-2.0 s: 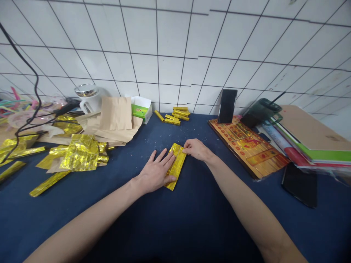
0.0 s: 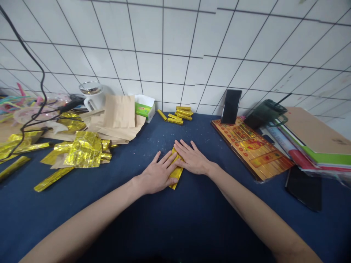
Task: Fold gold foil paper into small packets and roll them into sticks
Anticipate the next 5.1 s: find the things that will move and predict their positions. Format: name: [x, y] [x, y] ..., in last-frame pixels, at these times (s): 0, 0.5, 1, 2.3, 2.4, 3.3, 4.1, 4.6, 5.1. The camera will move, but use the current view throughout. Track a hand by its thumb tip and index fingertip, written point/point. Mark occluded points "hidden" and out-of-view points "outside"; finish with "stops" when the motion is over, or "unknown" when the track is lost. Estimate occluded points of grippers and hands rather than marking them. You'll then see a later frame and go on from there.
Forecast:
left hand: [177, 180]/[181, 162] [166, 222]/[172, 180] [180, 213]/[181, 175] [169, 234]/[177, 190] unknown

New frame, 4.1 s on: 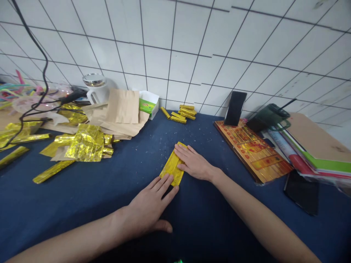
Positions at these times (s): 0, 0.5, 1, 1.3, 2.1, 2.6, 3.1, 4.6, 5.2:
folded gold foil paper: [175, 165] [176, 165] [176, 165] [177, 164] [176, 163] [176, 164] [178, 166] [180, 159] [176, 163]

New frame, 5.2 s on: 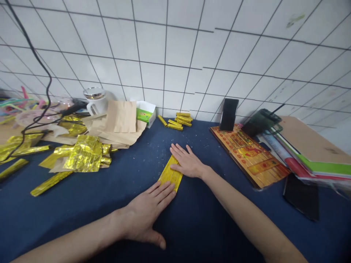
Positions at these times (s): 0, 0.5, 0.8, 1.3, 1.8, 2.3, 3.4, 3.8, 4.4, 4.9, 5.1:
left hand: [166, 248]/[177, 193] [173, 220]/[178, 176] [165, 234]/[176, 185] [178, 232]/[180, 184] [168, 244]/[179, 195] [171, 241]/[178, 191] [160, 186]/[171, 180] [156, 187]/[171, 181] [161, 192]/[174, 182] [167, 189]/[173, 185] [166, 188]/[172, 187]
right hand: [171, 166]/[170, 149] [171, 165]/[169, 150] [170, 166]/[169, 149] [170, 167]/[169, 149] [170, 167]/[169, 149] [183, 188]/[172, 184] [181, 198]/[175, 189] [183, 192]/[175, 190] [186, 190]/[179, 191] stops

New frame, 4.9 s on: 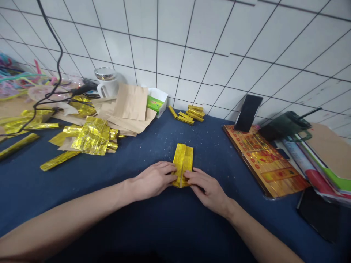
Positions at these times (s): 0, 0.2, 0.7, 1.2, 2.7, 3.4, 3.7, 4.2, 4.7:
left hand: [172, 183]/[179, 180] [171, 181]/[177, 182] [172, 185]/[181, 181] [174, 182]/[181, 182] [175, 168]/[175, 169] [168, 168]/[181, 164] [168, 168]/[181, 162] [174, 170]/[185, 166] [173, 169]/[185, 165]
right hand: [193, 185]/[186, 184] [192, 187]/[186, 187] [191, 188]/[182, 181] [191, 184]/[184, 183] [192, 175]/[188, 169] [190, 172]/[189, 176] [187, 177]/[189, 176] [189, 177]/[188, 175] [191, 177]/[188, 172]

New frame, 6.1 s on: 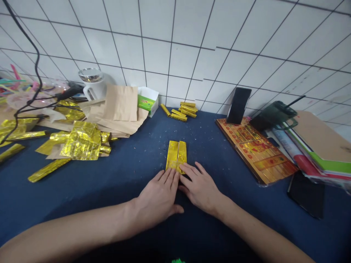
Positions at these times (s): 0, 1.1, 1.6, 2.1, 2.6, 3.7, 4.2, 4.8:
folded gold foil paper: [177, 158] [183, 159] [184, 160] [183, 160] [183, 159] [186, 160] stops
left hand: [183, 206]/[180, 178] [172, 200]/[177, 170] [171, 205]/[176, 170] [172, 208]/[180, 173] [172, 208]/[179, 173] [178, 186]/[176, 163] [175, 169]/[177, 163] [174, 172]/[177, 162]
right hand: [181, 186]/[176, 176] [176, 203]/[172, 182] [176, 204]/[173, 188] [189, 178]/[182, 169] [187, 182]/[179, 172] [184, 195]/[177, 182] [182, 194]/[176, 182] [178, 209]/[173, 186]

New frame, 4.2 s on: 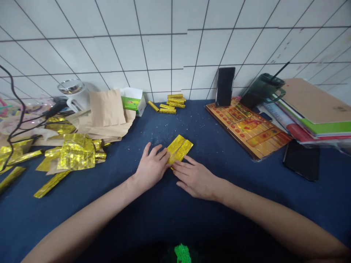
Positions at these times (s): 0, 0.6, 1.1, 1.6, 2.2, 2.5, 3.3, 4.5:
folded gold foil paper: [178, 150] [180, 151] [177, 159] [174, 164] [170, 171] [170, 170] [169, 171] [167, 171]
left hand: [169, 162]/[170, 155] [168, 165]/[171, 154] [163, 167]/[171, 158] [159, 164]/[171, 157] [165, 168]/[169, 162] [165, 169]/[171, 157] [160, 177]/[161, 165] [152, 175]/[162, 165]
right hand: [177, 182]/[171, 173] [174, 196]/[168, 177] [176, 180]/[172, 177] [178, 175]/[179, 166] [174, 174]/[168, 162] [171, 175]/[169, 155] [169, 182]/[165, 156] [181, 172]/[171, 168]

